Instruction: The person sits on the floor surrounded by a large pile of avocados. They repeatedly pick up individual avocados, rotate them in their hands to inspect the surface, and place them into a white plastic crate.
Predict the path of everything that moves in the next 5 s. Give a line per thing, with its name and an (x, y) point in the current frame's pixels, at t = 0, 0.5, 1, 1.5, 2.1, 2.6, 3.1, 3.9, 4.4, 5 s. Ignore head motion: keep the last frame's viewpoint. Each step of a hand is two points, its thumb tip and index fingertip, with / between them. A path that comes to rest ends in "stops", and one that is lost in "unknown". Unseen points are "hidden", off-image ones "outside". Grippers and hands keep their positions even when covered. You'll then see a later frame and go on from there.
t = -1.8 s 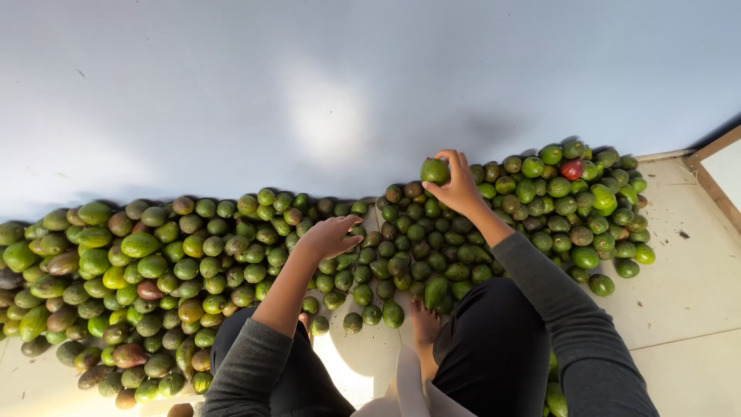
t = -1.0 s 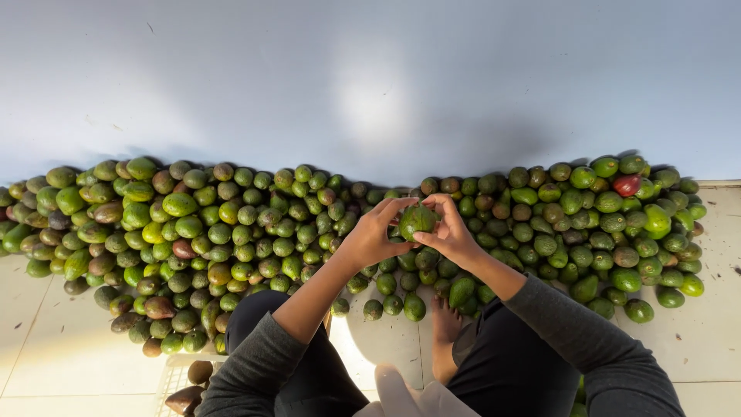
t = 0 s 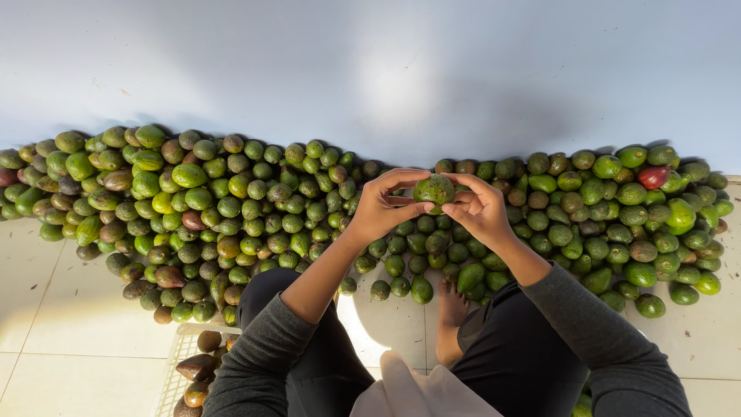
left hand: (430, 205)/(429, 173) (436, 206)/(434, 173) (429, 197)/(431, 172) (437, 209)/(438, 170) (435, 207)/(431, 168) (431, 202)/(431, 173) (437, 212)/(436, 174) (432, 205)/(434, 175) (438, 213)/(439, 174) (438, 208)/(447, 176)
right hand: (443, 204)/(443, 174) (441, 215)/(450, 177) (441, 212)/(444, 186) (455, 206)/(459, 177) (449, 212)/(459, 175) (443, 218)/(452, 176) (446, 219)/(460, 173) (443, 220)/(454, 180) (447, 218)/(456, 175) (449, 213)/(458, 177)

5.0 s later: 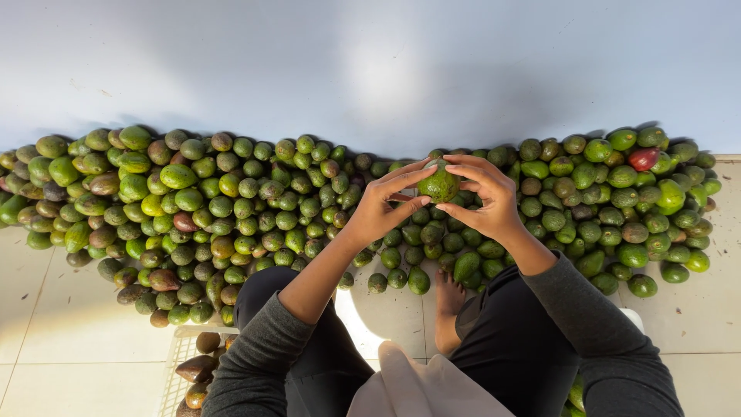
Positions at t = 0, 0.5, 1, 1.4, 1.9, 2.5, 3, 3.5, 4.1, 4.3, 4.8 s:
round green avocado: (438, 182) (487, 191) (629, 290) (615, 386) (594, 365) hidden hidden hidden hidden hidden hidden
left hand: (428, 198)/(436, 165) (450, 210)/(466, 176) (443, 210)/(460, 188) (432, 206)/(445, 189) (427, 209)/(441, 193) (399, 239)/(412, 223) (381, 236)/(388, 215) (376, 242)/(387, 210) (370, 230)/(374, 205) (369, 229)/(374, 203) (371, 224)/(378, 199)
right hand: (439, 203)/(447, 166) (481, 211)/(501, 179) (607, 301)/(650, 287) (594, 380)/(624, 375) (575, 358)/(606, 354) (601, 274)/(620, 275) (502, 160)/(513, 150) (515, 169)/(530, 158) (515, 175)/(534, 156) (516, 173)/(535, 156) (517, 162)/(543, 151)

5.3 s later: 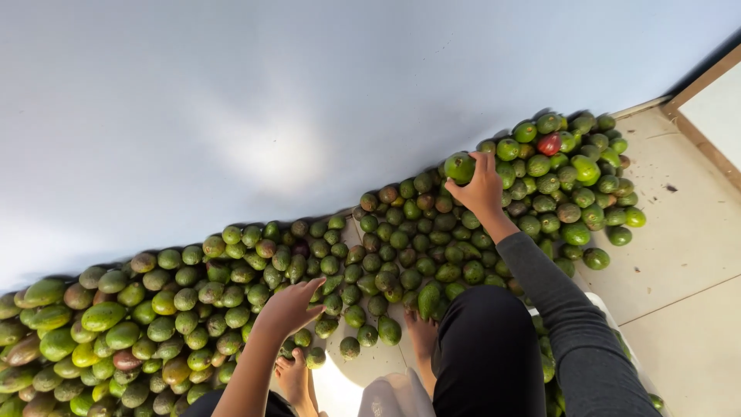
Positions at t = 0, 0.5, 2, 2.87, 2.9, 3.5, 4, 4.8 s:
pear-shaped green avocado with dark scuffs: (460, 168) (393, 240) (308, 291) (309, 291) (309, 291) (325, 285) (319, 282) (319, 297)
left hand: (323, 310)/(324, 284) (333, 317)/(337, 283) (317, 322)/(283, 264) (305, 304)/(291, 269) (302, 301)/(291, 269) (317, 328)/(290, 273) (310, 304)/(299, 268) (327, 333)/(301, 282)
right hand: (451, 178)/(471, 154) (390, 258)/(402, 220) (323, 318)/(295, 294) (329, 307)/(317, 279) (327, 312)/(311, 284) (342, 280)/(329, 241) (333, 313)/(319, 259) (329, 325)/(318, 260)

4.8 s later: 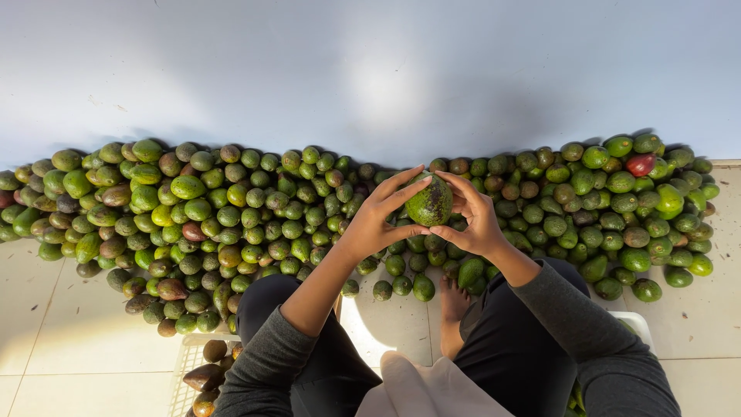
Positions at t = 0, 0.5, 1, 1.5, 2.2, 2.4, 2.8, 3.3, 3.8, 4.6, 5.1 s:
left hand: (433, 229)/(432, 174) (434, 233)/(435, 186) (424, 215)/(416, 175) (429, 230)/(432, 183) (420, 222)/(414, 171) (419, 216)/(413, 171) (418, 213)/(409, 180) (421, 213)/(421, 183) (423, 214)/(413, 190) (437, 235)/(428, 178) (425, 214)/(419, 174)
right hand: (431, 226)/(439, 168) (431, 234)/(433, 178) (420, 231)/(428, 176) (448, 198)/(433, 186) (430, 223)/(436, 174) (435, 218)/(438, 176) (435, 218)/(436, 178) (436, 215)/(438, 179) (424, 229)/(426, 181) (455, 204)/(435, 181) (428, 225)/(436, 176)

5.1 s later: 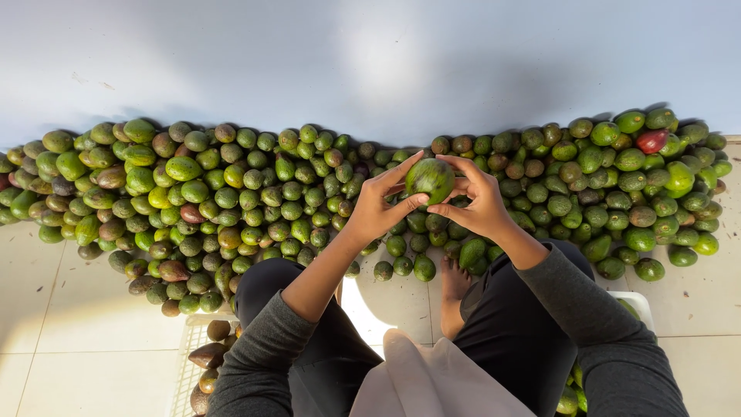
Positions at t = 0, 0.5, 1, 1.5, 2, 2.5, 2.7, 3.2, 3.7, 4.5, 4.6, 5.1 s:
pear-shaped green avocado with dark scuffs: (430, 182) (420, 182) (432, 182) (437, 177) (522, 216) (677, 379) outside outside outside outside outside hidden
smooth pear-shaped green avocado: (591, 160) (591, 160) (591, 160) (591, 160) (591, 160) (591, 160) (591, 160) (591, 160) (591, 160) (591, 160) (591, 160) (571, 144)
left hand: (428, 195)/(422, 152) (414, 181)/(412, 146) (427, 206)/(425, 149) (419, 186)/(428, 149) (443, 207)/(460, 190) (454, 224)/(471, 214) (451, 226)/(468, 217) (444, 224)/(458, 215) (435, 219)/(449, 211) (371, 220)/(383, 209) (368, 221)/(380, 208) (361, 204)/(370, 193)
right hand: (431, 206)/(440, 154) (442, 201)/(439, 157) (450, 191)/(446, 155) (454, 173)/(441, 144) (551, 195)/(505, 187) (700, 391)/(669, 351) outside outside outside (609, 199)/(609, 194) (598, 178)/(601, 175) (561, 144)/(583, 135)

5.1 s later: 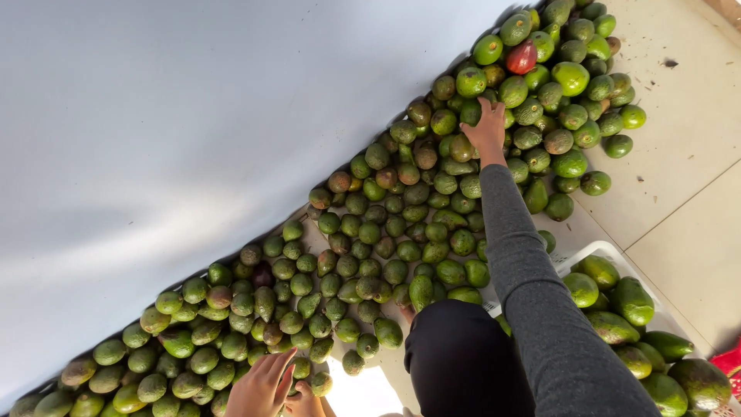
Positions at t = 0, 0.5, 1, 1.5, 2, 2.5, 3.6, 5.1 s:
smooth pear-shaped green avocado: (472, 112) (484, 122) (418, 198) outside outside outside outside outside
left hand: (295, 372)/(296, 347) (299, 360)/(301, 339) (297, 404)/(300, 383) outside outside outside outside outside
right hand: (462, 122)/(479, 97) (472, 124)/(489, 111) (430, 222)/(417, 185) outside outside outside outside outside

